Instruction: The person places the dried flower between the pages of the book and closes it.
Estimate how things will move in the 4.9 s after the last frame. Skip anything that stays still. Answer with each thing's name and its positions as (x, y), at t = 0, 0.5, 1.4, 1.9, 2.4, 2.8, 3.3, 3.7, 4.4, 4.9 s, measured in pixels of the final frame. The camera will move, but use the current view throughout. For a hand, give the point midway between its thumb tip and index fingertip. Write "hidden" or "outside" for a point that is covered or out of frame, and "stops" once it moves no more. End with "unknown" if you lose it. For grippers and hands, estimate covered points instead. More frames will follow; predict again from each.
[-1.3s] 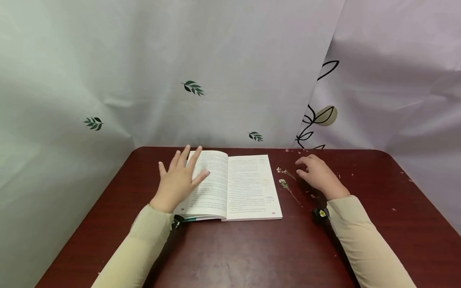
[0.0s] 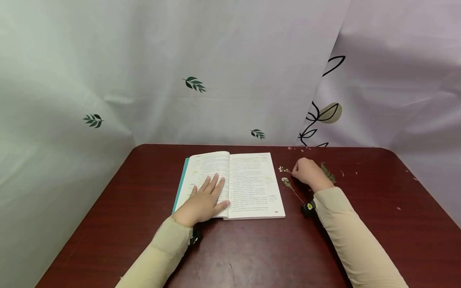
thin dried sprig with tiny white blossoms: (287, 170) (287, 170) (285, 169) (284, 166) (282, 158) (275, 160) (264, 159) (256, 161) (243, 167) (239, 169)
right hand: (299, 175) (297, 174) (291, 169) (288, 164) (285, 157) (276, 158) (266, 159) (257, 161) (243, 165) (240, 170)

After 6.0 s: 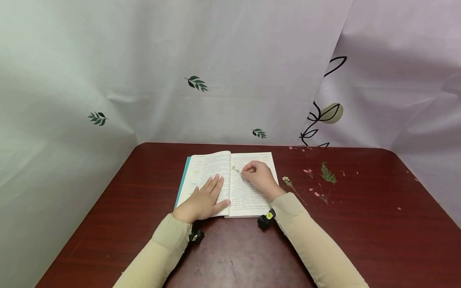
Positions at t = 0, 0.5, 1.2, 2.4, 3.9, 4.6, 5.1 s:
right hand: (239, 174) (252, 170) (273, 170) (263, 164) (222, 188) (222, 191) (225, 188)

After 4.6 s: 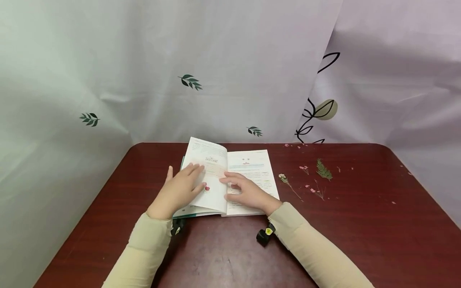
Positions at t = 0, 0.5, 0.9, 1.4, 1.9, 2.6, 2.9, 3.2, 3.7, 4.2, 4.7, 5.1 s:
left hand: (199, 176) (211, 187) (212, 189) (211, 191) (211, 190) (213, 194) unknown
right hand: (218, 190) (221, 187) (228, 179) (258, 167) (283, 180) (288, 189) (290, 188) (291, 188) (291, 190) (293, 186) (289, 185) (290, 188)

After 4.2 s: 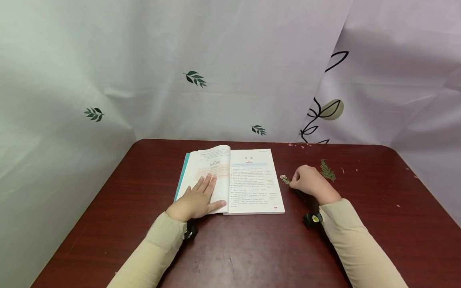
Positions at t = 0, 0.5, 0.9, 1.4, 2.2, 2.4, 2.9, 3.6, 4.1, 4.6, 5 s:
dried white flower with leafy stem: (286, 181) (286, 180) (286, 181) (285, 177) (284, 170) (284, 167) (277, 164) (260, 161) (247, 158) (238, 161) (237, 162)
right hand: (297, 186) (292, 185) (293, 188) (289, 182) (285, 173) (283, 170) (277, 168) (258, 165) (245, 162) (237, 163) (235, 166)

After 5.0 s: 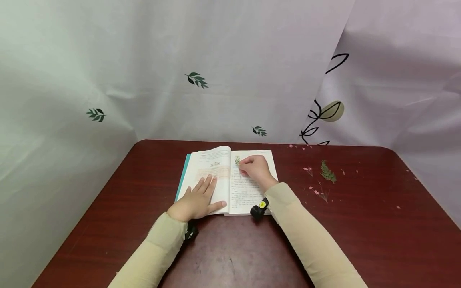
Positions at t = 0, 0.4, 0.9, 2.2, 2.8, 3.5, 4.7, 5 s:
right hand: (236, 166) (236, 168) (236, 169) (270, 166) (285, 163) (273, 174) (270, 168) (264, 161)

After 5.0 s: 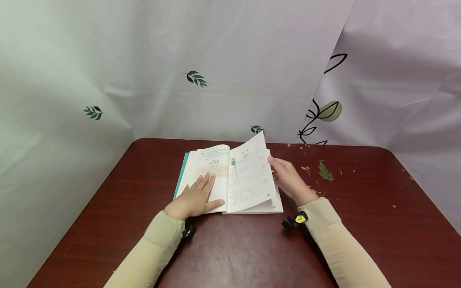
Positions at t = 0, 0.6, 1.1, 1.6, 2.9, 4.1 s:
right hand: (262, 160) (228, 183) (221, 188) (220, 191) (223, 192) (317, 159)

